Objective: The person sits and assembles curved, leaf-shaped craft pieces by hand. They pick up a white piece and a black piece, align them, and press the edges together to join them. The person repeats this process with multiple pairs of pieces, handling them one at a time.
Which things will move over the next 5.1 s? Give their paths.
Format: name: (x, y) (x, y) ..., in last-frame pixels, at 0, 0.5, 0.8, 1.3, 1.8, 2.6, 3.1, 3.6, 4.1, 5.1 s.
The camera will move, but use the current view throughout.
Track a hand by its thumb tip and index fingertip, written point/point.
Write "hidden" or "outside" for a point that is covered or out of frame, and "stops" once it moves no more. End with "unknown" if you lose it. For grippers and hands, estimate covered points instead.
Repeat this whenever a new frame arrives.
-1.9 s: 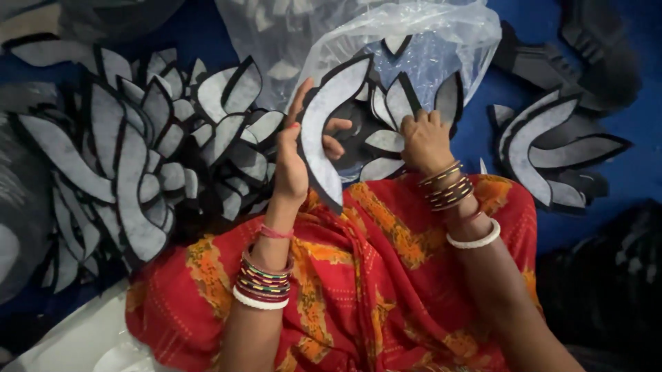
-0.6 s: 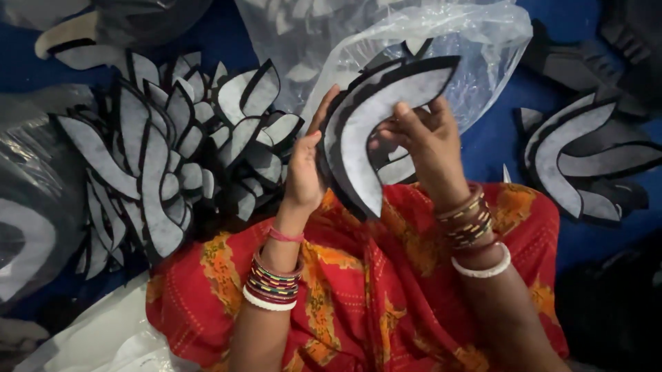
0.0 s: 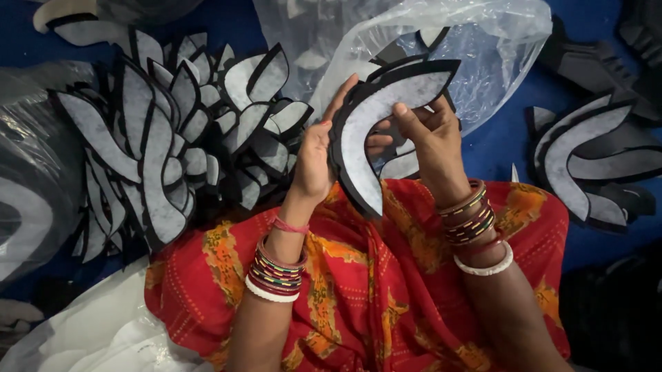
curved grey piece with scalloped black edge: (335, 124) hidden hidden hidden hidden hidden hidden hidden hidden (356, 113)
curved grey piece with black border: (359, 120) (357, 123) (357, 123) (357, 125) (323, 120) (287, 112) (251, 106) (314, 124) (342, 145) (365, 124)
left hand: (328, 124)/(356, 79) (333, 123)/(359, 87) (337, 124)/(364, 86) (340, 126)/(366, 95) (309, 116)/(326, 76) (269, 115)/(289, 78) (259, 109)/(278, 97) (299, 123)/(326, 114) (339, 128)/(377, 101) (337, 122)/(360, 95)
right hand: (401, 109)/(405, 98) (396, 112)/(399, 96) (396, 111)/(399, 99) (396, 114)/(396, 107) (380, 123)/(377, 116) (339, 172)/(336, 160) (345, 191)/(355, 176) (402, 134)/(411, 105) (437, 105)/(444, 75) (435, 91)/(444, 87)

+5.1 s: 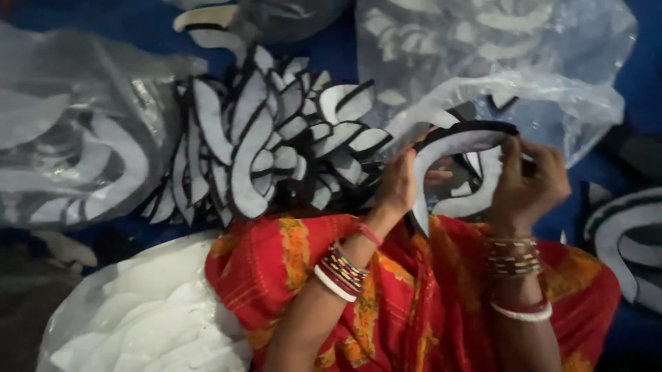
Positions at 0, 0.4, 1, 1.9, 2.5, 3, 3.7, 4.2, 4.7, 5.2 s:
curved grey piece with scalloped black edge: (426, 145) (425, 156) (429, 171) (423, 149) (426, 147) (428, 152) (413, 166) hidden hidden hidden
curved grey piece with black border: (429, 157) (442, 155) (466, 158) (258, 138) stops
curved grey piece with black border: hidden hidden hidden (501, 183) (504, 194) (465, 164) (435, 172) (431, 175) (429, 175) (435, 174)
left hand: (408, 148)/(433, 131) (419, 153)/(425, 141) (420, 154)/(427, 143) (405, 146)/(441, 145) (409, 146)/(443, 145) (403, 155)/(428, 153) (398, 172)/(409, 163) (402, 179)/(411, 165) (395, 177)/(406, 168) (397, 197)/(409, 175)
right hand: (509, 142)/(518, 140) (492, 136)/(493, 141) (539, 149)/(566, 150) (487, 190)/(513, 167) (494, 215)/(496, 182) (485, 169)/(480, 172) (464, 172)/(467, 169) (458, 173)/(462, 171) (456, 173)/(461, 169) (457, 174)/(470, 169)

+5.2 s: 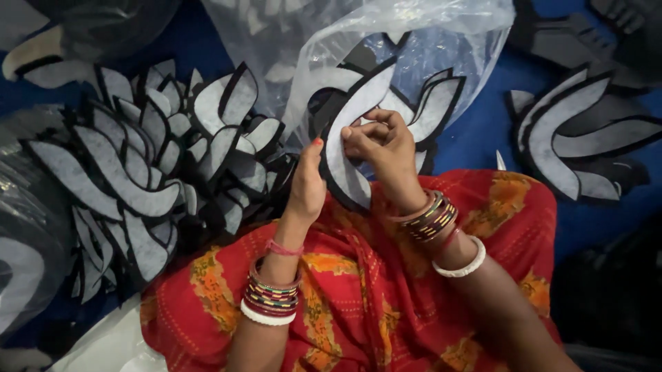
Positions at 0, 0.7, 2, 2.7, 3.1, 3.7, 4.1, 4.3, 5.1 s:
curved grey piece with black border: (338, 134) (264, 125) (235, 127) (242, 126) (251, 130) (304, 146) (313, 148) (313, 147) (317, 151)
left hand: (319, 169)/(320, 142) (241, 133)/(269, 108) (230, 135)/(249, 112) (228, 135)/(251, 107) (226, 140)/(251, 108) (278, 145)/(324, 134) (297, 147)/(341, 159) (295, 151)/(330, 150) (281, 148)/(310, 140)
right hand: (350, 130)/(365, 117) (310, 178)/(307, 152) (330, 196)/(331, 165) (334, 185)/(328, 157) (330, 183)/(321, 162) (383, 129)/(379, 104) (396, 122)/(394, 104) (392, 122)/(408, 85) (403, 126)/(419, 110)

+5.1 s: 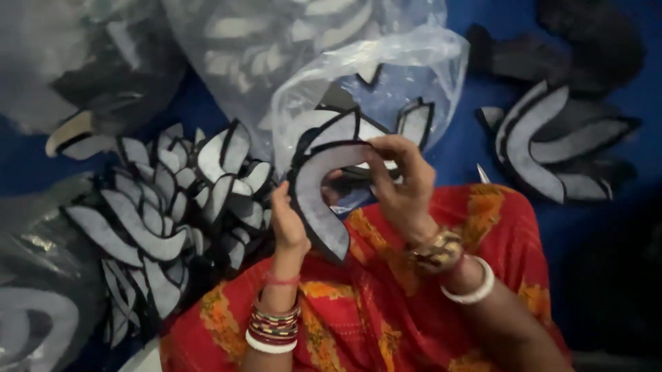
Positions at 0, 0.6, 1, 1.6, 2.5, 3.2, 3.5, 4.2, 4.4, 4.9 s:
curved grey piece with scalloped black edge: (307, 153) (293, 171) (294, 167) (298, 165) hidden hidden hidden hidden hidden hidden
curved grey piece with black border: (309, 184) (127, 247) stops
curved grey piece with black border: (413, 136) (413, 136) (400, 154) (353, 154) (320, 172) (326, 168) (321, 175) (252, 170) (254, 172) (238, 177)
left hand: (277, 185)/(304, 175) (273, 177)/(302, 159) (273, 174)/(311, 161) (278, 174)/(309, 155) (297, 181)/(309, 165) (314, 191)/(314, 171) (313, 191)/(313, 172) (236, 173)/(262, 158) (239, 173)/(262, 159) (220, 179)/(248, 161)
right hand: (372, 155)/(382, 140) (305, 144)/(305, 133) (385, 168)/(381, 153) (366, 142)/(367, 146) (337, 157)/(336, 161) (337, 158)/(344, 163) (326, 167)/(346, 171) (301, 225)/(298, 184) (303, 228)/(300, 191) (297, 226)/(291, 191)

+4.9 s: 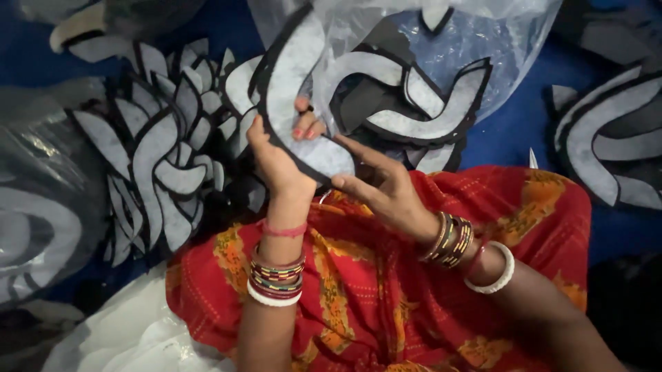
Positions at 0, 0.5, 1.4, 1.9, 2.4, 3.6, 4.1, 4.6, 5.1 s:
curved grey piece with black border: (281, 112) (271, 107) (281, 106) (341, 125) (354, 134) (366, 143) (366, 145) (359, 144) (360, 138)
left hand: (256, 111)/(291, 95) (254, 115)/(276, 109) (257, 117)/(289, 99) (310, 118)/(355, 131) (320, 128)/(364, 141) (337, 138)/(383, 166) (338, 136)/(388, 162) (337, 131)/(381, 158) (333, 128)/(376, 154)
right hand: (336, 181)/(334, 140) (345, 195)/(340, 159) (356, 162)/(351, 135) (430, 89)/(428, 60) (442, 100)/(439, 71) (447, 88)/(444, 76) (452, 83)/(450, 74) (442, 83)/(441, 74) (443, 82)/(441, 73)

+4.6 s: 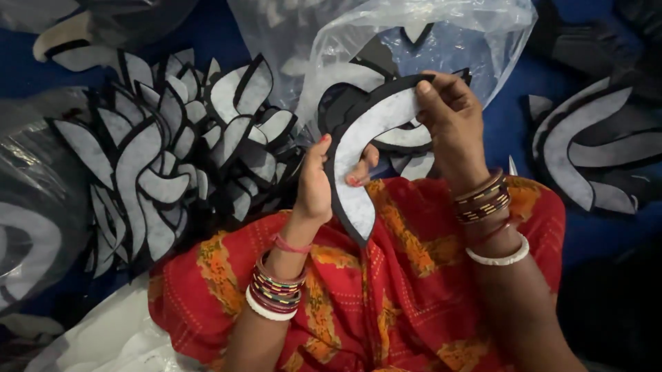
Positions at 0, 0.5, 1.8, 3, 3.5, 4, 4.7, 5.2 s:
curved grey piece with scalloped black edge: hidden hidden (325, 143) hidden hidden (312, 92) (309, 106) (340, 139)
curved grey piece with black border: (346, 148) (343, 142) (330, 146) (274, 125) (274, 111) (103, 152) (126, 169) (126, 169)
curved grey piece with black border: hidden hidden hidden hidden hidden hidden (434, 125) (358, 124)
left hand: (325, 135)/(369, 161) (320, 132)/(363, 157) (317, 138)/(358, 150) (258, 132)/(290, 119) (248, 128)/(282, 101) (290, 151)/(307, 126) (288, 118)/(323, 100) (327, 141)/(337, 123)
right hand: (425, 87)/(423, 78) (426, 86)/(424, 77) (422, 85)/(417, 67) (340, 189)/(342, 187) (323, 187)/(328, 150) (225, 176)/(230, 126) (414, 117)/(413, 108) (384, 104)/(393, 107)

